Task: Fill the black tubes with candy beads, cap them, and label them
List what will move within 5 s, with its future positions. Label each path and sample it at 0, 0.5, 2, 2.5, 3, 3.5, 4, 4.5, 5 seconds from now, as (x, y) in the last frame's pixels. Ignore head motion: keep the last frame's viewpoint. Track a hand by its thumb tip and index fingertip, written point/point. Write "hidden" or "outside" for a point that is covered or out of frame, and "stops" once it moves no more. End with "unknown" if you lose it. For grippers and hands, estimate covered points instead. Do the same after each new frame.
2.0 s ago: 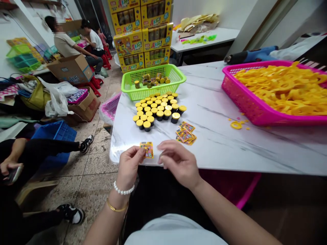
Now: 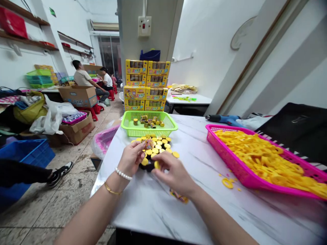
yellow printed label sleeve: (148, 144) (156, 150) (156, 153) (156, 155) (153, 152) (155, 153) (157, 155) (155, 157) hidden
black tube with yellow cap: (156, 165) (169, 148) (166, 154) (162, 155) (155, 153) (156, 153) (158, 155) (155, 157) hidden
left hand: (149, 140)/(145, 142) (156, 149)/(150, 151) (154, 149)/(150, 153) (158, 154)/(157, 149) (159, 157)/(156, 149) (160, 158)/(158, 148) (156, 150)/(152, 157) (154, 148)/(155, 157) (154, 148)/(153, 156)
right hand: (155, 168)/(152, 159) (171, 147)/(168, 145) (164, 156)/(167, 152) (162, 159)/(162, 151) (163, 159)/(160, 153) (159, 158)/(163, 153) (159, 158)/(159, 154) (158, 163)/(156, 153) (173, 171)/(171, 170)

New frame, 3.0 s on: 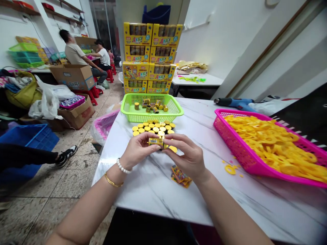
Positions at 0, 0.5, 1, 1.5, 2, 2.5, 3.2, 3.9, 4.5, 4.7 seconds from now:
yellow printed label sleeve: hidden hidden hidden hidden hidden (179, 166) (159, 148) (167, 148) (160, 148) (159, 146)
left hand: (162, 148)/(159, 139) (163, 149)/(161, 137) (159, 139)/(153, 146) (158, 138)/(158, 147) (157, 138)/(155, 146) (170, 159)/(166, 165) (158, 142)/(156, 150) (164, 149)/(163, 151) (160, 144)/(156, 145) (158, 141)/(154, 144)
right hand: (166, 149)/(164, 144) (162, 148)/(166, 143) (162, 148)/(161, 143) (160, 154)/(158, 143) (176, 160)/(174, 159) (181, 173)/(180, 172) (161, 142)/(164, 151) (173, 145)/(172, 154) (168, 144)/(172, 146) (169, 152)/(169, 149)

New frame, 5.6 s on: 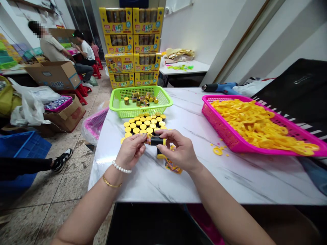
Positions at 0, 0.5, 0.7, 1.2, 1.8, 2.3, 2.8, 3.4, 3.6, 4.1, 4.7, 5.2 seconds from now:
black tube with yellow cap: (158, 141) (161, 135) (162, 136) (161, 140) (155, 139) (151, 140) (153, 140) (153, 144) (153, 143) (152, 141) hidden hidden
left hand: (149, 134)/(144, 139) (148, 134)/(144, 138) (147, 135)/(145, 137) (151, 135)/(148, 142) (154, 139)/(153, 138) (155, 140)/(152, 138) (156, 144)/(154, 136) (156, 139)/(152, 140) (151, 134)/(149, 146) (147, 129)/(151, 144) (159, 143)/(154, 148) (159, 143)/(156, 151)
right hand: (159, 145)/(161, 138) (163, 139)/(166, 132) (166, 139)/(166, 132) (160, 144)/(164, 138) (160, 144)/(159, 139) (157, 147)/(156, 137) (156, 145)/(157, 138) (156, 142)/(157, 145) (156, 150)/(153, 137) (151, 138)/(154, 134) (159, 160)/(162, 147) (176, 152)/(175, 155)

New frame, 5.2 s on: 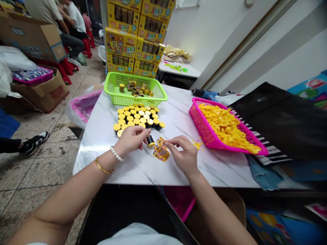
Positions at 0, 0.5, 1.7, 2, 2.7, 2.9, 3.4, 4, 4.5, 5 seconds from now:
black tube with yellow cap: (150, 141) (150, 141) (158, 125) (158, 125) (163, 128) (155, 128) (150, 128) (152, 131) (150, 134) (150, 135)
yellow printed label sleeve: (161, 142) (147, 130) (143, 124) (145, 125) (152, 124) (146, 125) (146, 127) (150, 131) (149, 134) (149, 134)
left hand: (153, 130)/(149, 137) (146, 121)/(142, 130) (144, 120)/(137, 125) (147, 122)/(141, 123) (147, 119)/(143, 119) (153, 126)/(149, 128) (152, 129)/(149, 125) (151, 123)/(147, 129) (152, 125)/(146, 133) (151, 122)/(148, 137)
right hand: (166, 140)/(165, 142) (148, 123)/(153, 134) (156, 130)/(154, 123) (158, 129)/(157, 122) (156, 132)/(163, 127) (154, 135)/(157, 124) (153, 134)/(155, 129) (155, 131)/(154, 127) (153, 135)/(153, 129) (153, 136)/(153, 133)

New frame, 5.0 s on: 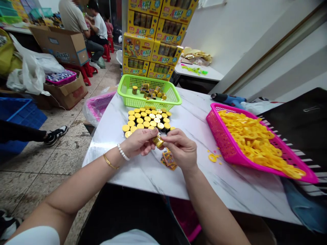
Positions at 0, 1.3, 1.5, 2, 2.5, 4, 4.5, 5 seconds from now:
yellow printed label sleeve: hidden (168, 152) (161, 159) (173, 158) (181, 165) (174, 151) (166, 156) (165, 138)
left hand: (161, 128)/(157, 143) (161, 158)/(156, 161) (163, 155)/(157, 159) (178, 158)/(171, 162) (182, 160)/(176, 162) (178, 155)/(172, 153) (171, 154)/(165, 156) (169, 136)/(160, 138)
right hand: (162, 143)/(162, 140) (168, 150)/(167, 152) (167, 158)/(165, 159) (179, 153)/(169, 154) (183, 150)/(175, 156) (177, 155)/(175, 161) (177, 136)/(175, 132) (169, 142)/(172, 140)

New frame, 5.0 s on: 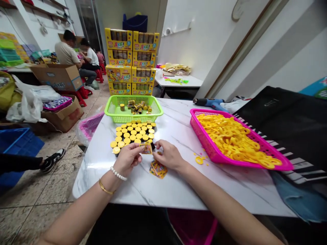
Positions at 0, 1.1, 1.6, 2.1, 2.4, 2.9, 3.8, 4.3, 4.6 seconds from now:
black tube with yellow cap: (154, 146) (156, 144) (152, 147) (153, 148) (153, 146) (153, 150) (151, 152) stops
left hand: (148, 147)/(143, 149) (142, 145)/(138, 148) (143, 144)/(139, 148) (140, 145)/(138, 146) (141, 145)/(138, 147) (146, 145)/(142, 149) (152, 157)/(151, 150) (149, 150)/(147, 149) (147, 146)/(148, 152)
right hand: (155, 151)/(157, 148) (155, 147)/(152, 141) (153, 151)/(153, 145) (156, 150)/(155, 141) (153, 148)/(154, 143) (153, 147)/(149, 146) (151, 157)/(151, 147) (152, 155)/(151, 150) (151, 154)/(149, 146)

